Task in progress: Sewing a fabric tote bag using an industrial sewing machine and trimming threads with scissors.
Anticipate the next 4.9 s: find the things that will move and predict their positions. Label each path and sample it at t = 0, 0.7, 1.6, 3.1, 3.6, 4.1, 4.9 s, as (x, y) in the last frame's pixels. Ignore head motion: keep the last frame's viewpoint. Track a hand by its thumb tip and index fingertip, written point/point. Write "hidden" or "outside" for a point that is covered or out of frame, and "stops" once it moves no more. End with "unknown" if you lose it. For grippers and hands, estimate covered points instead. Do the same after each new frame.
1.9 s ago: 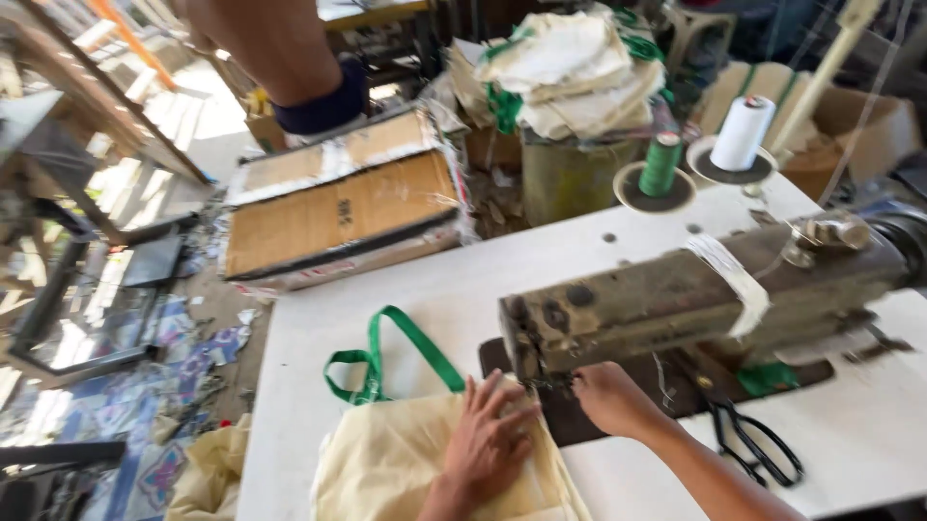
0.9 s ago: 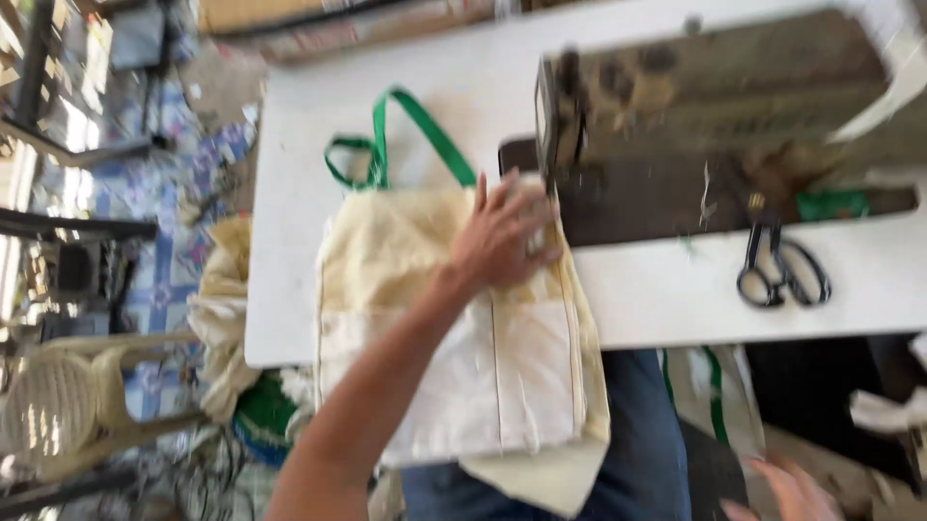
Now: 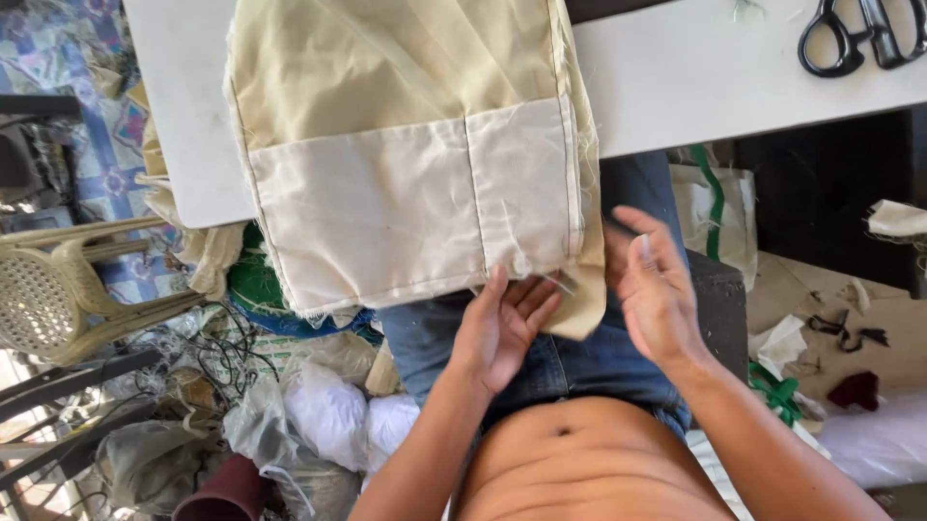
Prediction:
cream tote bag with green handles: (408, 133) (413, 124) (418, 129) (402, 117) (402, 121) (396, 118) (404, 123)
left hand: (507, 266)/(527, 273) (548, 255)/(545, 243) (549, 264)/(545, 298) (511, 256)/(504, 229) (539, 256)/(530, 237) (546, 264)/(547, 255) (571, 260)/(537, 248)
right hand: (633, 240)/(618, 211) (772, 263)/(758, 294) (581, 275)/(571, 262) (540, 265)/(536, 268) (542, 267)/(551, 278) (541, 281)/(537, 283) (583, 253)/(565, 269)

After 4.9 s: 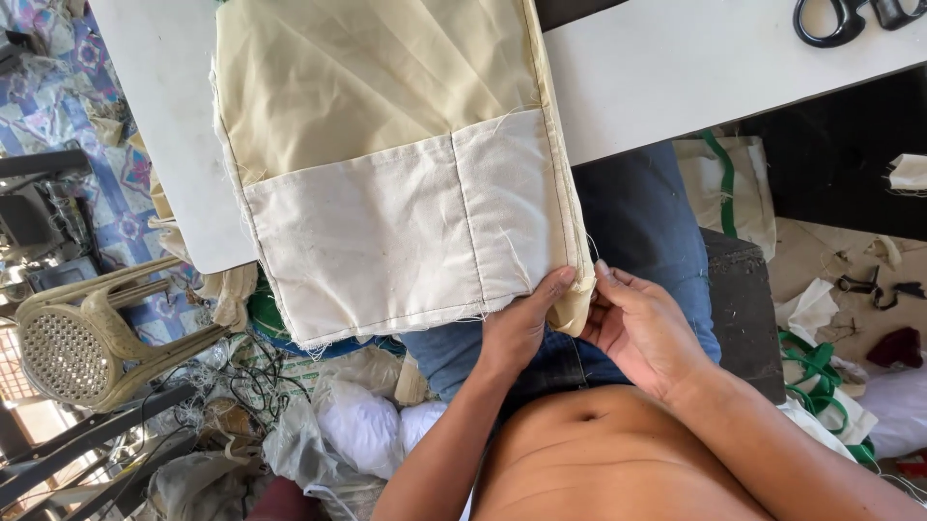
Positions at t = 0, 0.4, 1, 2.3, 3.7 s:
cream tote bag with green handles: (398, 152) (402, 147) (400, 152) (388, 164) (375, 153)
left hand: (582, 268)/(547, 256) (587, 265)/(552, 271) (579, 279)/(542, 253) (570, 283)/(559, 279) (555, 291)/(529, 247)
right hand: (594, 257)/(578, 275) (582, 277)/(578, 291) (590, 288)/(590, 295) (585, 296)/(578, 310) (575, 171)/(544, 181)

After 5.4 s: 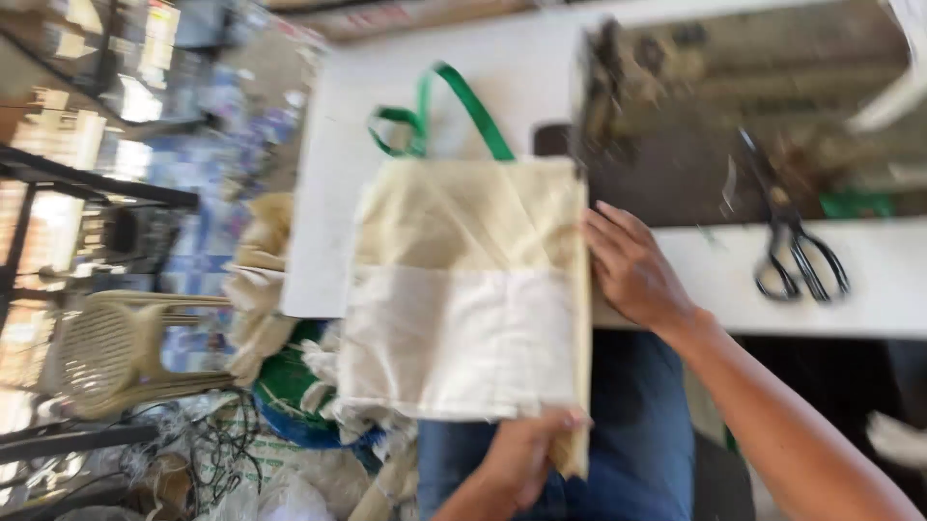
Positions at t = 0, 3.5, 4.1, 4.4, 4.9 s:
left hand: (581, 425)/(584, 413) (597, 504)/(584, 447) (559, 304)/(564, 268) (557, 265)/(582, 224) (561, 267)/(585, 223)
right hand: (596, 257)/(582, 229) (575, 415)/(565, 398) (577, 404)/(567, 401) (570, 405)/(562, 395) (567, 403)/(563, 390)

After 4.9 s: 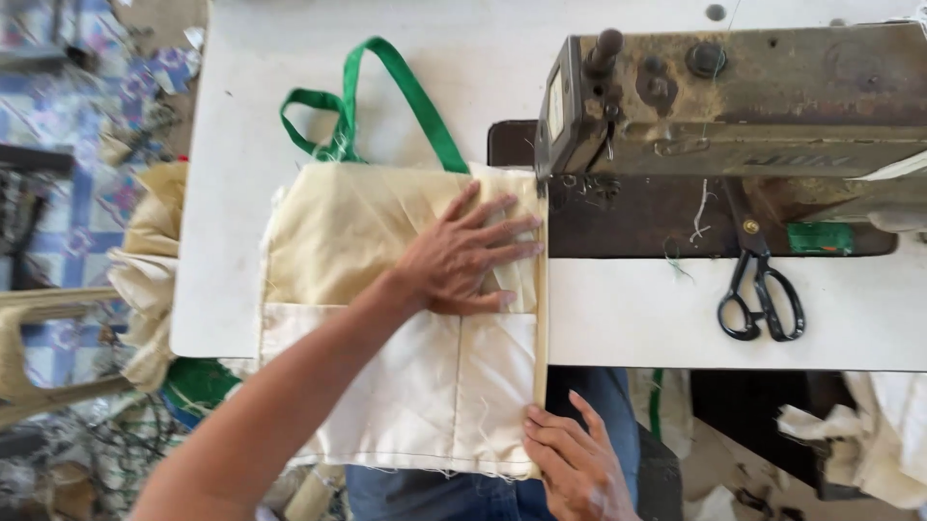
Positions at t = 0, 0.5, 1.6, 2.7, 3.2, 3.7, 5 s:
cream tote bag with green handles: (403, 308) (401, 301) (408, 273) (414, 280) (416, 269) stops
left hand: (520, 301)/(546, 244) (512, 286)/(544, 231) (527, 289)/(544, 246) (545, 330)/(558, 277) (546, 314)/(549, 270) (542, 324)/(549, 273) (542, 334)/(559, 281)
right hand: (523, 451)/(518, 438) (530, 430)/(527, 428) (545, 402)/(533, 399) unknown

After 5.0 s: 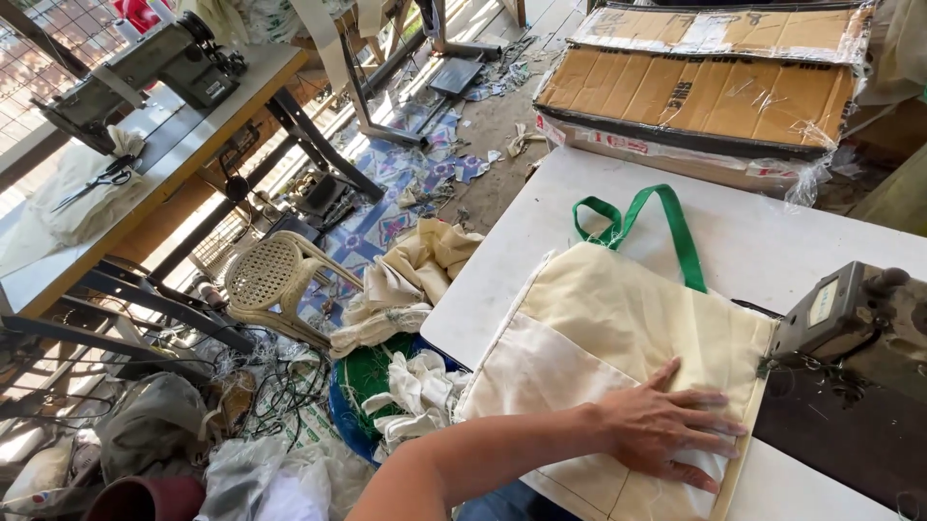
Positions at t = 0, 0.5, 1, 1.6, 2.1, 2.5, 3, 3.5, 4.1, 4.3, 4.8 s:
cream tote bag with green handles: (616, 376) (615, 376) (608, 377) (621, 368) (628, 337) (630, 337) (638, 318) (655, 309) (646, 308) (651, 297) (663, 291)
left hand: (709, 487)/(740, 457) (696, 491)/(733, 458) (695, 489)/(733, 451) (697, 478)/(730, 447) (708, 442)/(739, 413) (716, 429)/(743, 405) (720, 409)/(753, 388) (719, 439)/(746, 408) (711, 426)/(743, 403) (716, 411)/(747, 393) (727, 398)/(744, 380)

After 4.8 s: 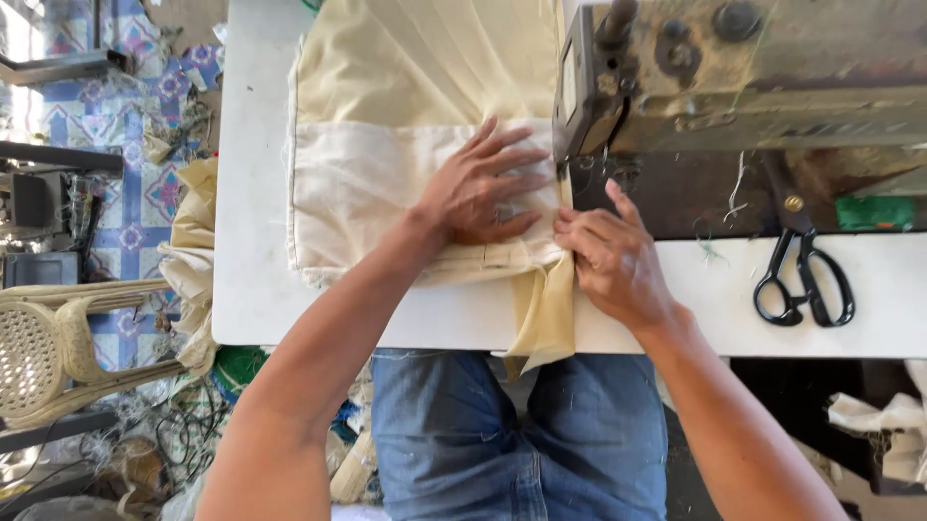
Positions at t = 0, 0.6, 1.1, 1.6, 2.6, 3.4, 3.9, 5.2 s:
cream tote bag with green handles: (427, 130) (424, 129) (421, 109) (421, 92) (431, 98) (429, 104) (421, 106) (421, 102)
left hand: (541, 215)/(549, 186) (542, 237)/(560, 199) (536, 217)/(553, 181) (537, 198)/(547, 161) (496, 222)/(516, 169) (541, 225)/(554, 219) (544, 226)/(551, 223) (527, 241)/(546, 228)
right hand: (560, 236)/(557, 243) (554, 240)/(552, 243) (555, 218)/(552, 226) (561, 205)/(556, 213) (567, 207)/(558, 209) (570, 224)/(563, 210) (585, 235)/(557, 217) (558, 250)/(551, 249)

